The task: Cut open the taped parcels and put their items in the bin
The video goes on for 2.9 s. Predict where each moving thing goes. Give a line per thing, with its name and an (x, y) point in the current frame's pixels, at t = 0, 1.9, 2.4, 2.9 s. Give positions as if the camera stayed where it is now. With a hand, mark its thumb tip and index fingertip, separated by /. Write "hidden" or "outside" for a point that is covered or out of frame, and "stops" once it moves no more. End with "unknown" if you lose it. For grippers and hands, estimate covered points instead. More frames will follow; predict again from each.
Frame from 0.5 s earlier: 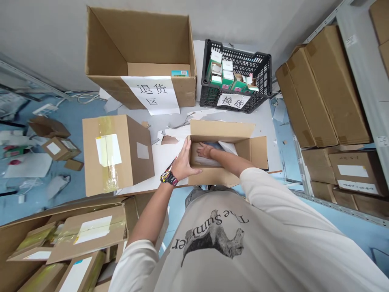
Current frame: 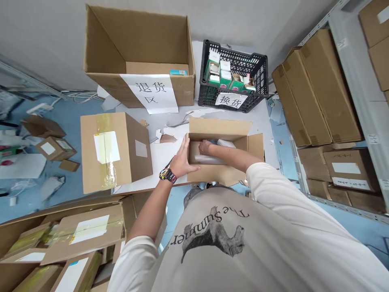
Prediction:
dark-covered book: (211, 148) (228, 127) (250, 141) (232, 123)
left hand: (200, 168)/(188, 137) (212, 148)/(209, 139) (248, 181)/(258, 166) (220, 157)/(214, 139)
right hand: (199, 152)/(200, 154) (242, 146)/(239, 136) (218, 162)/(208, 152) (245, 134)/(236, 137)

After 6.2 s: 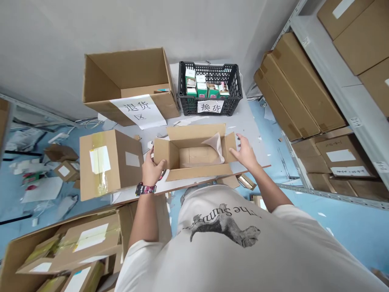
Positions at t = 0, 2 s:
open cardboard box: (196, 152) (184, 130)
left hand: (167, 161)/(156, 148) (153, 142)/(151, 144)
right hand: (231, 149)/(234, 135) (224, 123)/(223, 121)

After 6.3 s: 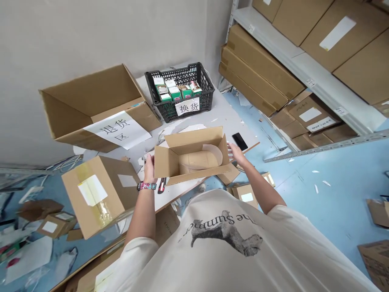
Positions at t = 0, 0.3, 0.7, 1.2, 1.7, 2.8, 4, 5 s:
open cardboard box: (192, 155) (193, 155) (212, 143) (295, 159) (325, 189) (268, 184) hidden hidden
yellow-taped cardboard parcel: (100, 192) (100, 192) (100, 192) (100, 192) (100, 192) (100, 192) (98, 203) (189, 140)
right hand: (227, 142)/(224, 146) (225, 149)/(225, 146) (255, 145)/(254, 144) (336, 189)/(333, 185) (357, 226)/(355, 222) (249, 150)/(245, 146) (97, 170)/(104, 162) (212, 137)/(212, 131)

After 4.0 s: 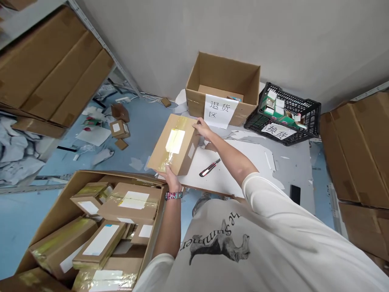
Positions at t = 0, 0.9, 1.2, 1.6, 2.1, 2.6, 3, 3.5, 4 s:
yellow-taped cardboard parcel: (175, 146) (272, 160) (270, 163) (274, 166) (265, 180) (262, 177) (267, 177) (273, 176) (283, 178)
left hand: (165, 164)/(157, 162) (243, 150)/(237, 139) (243, 154)/(238, 143) (241, 157)/(237, 147) (234, 165)/(230, 167) (237, 164)/(235, 157) (230, 164)/(227, 166) (240, 163)/(238, 158) (281, 195)/(291, 189)
right hand: (190, 123)/(193, 121) (286, 172)/(286, 166) (283, 171)/(280, 168) (286, 178)/(285, 169) (284, 187)/(275, 185) (278, 181)/(277, 169) (290, 185)/(281, 179) (290, 183)/(281, 178) (297, 188)/(291, 187)

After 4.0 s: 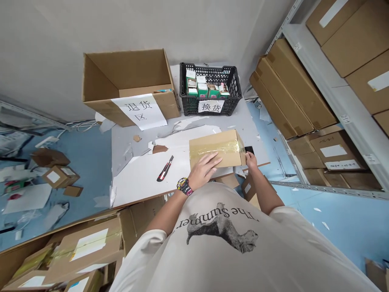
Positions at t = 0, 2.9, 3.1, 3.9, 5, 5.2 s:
yellow-taped cardboard parcel: (216, 151) (213, 142) (205, 143) (206, 150) (202, 153) (202, 153)
red and black utility knife: (165, 169) (165, 169) (165, 169) (167, 167) (163, 152) (188, 154)
left hand: (216, 168)/(224, 158) (189, 158)/(188, 159) (184, 159)/(180, 154) (170, 164)/(171, 161) (171, 161)/(167, 160) (192, 168)/(186, 161)
right hand: (245, 151)/(243, 151) (220, 153)/(223, 135) (228, 149)/(231, 135) (229, 157)/(234, 148) (195, 163)/(195, 153) (185, 162)/(186, 153)

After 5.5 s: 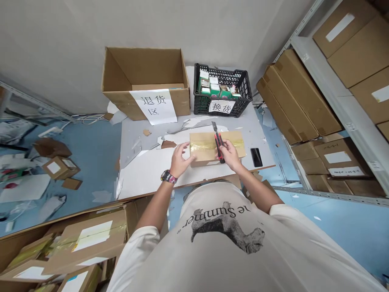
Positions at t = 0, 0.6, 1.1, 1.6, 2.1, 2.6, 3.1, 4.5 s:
red and black utility knife: (219, 144) (209, 144) (203, 144) (204, 142) (207, 144) (216, 142) (236, 140) (257, 143)
right hand: (218, 145)/(218, 144) (213, 146)/(208, 144) (207, 146)/(206, 146) (210, 145)/(206, 147) (214, 145)/(212, 146) (227, 143)/(223, 146) (242, 145)/(237, 145) (265, 146)/(257, 146)

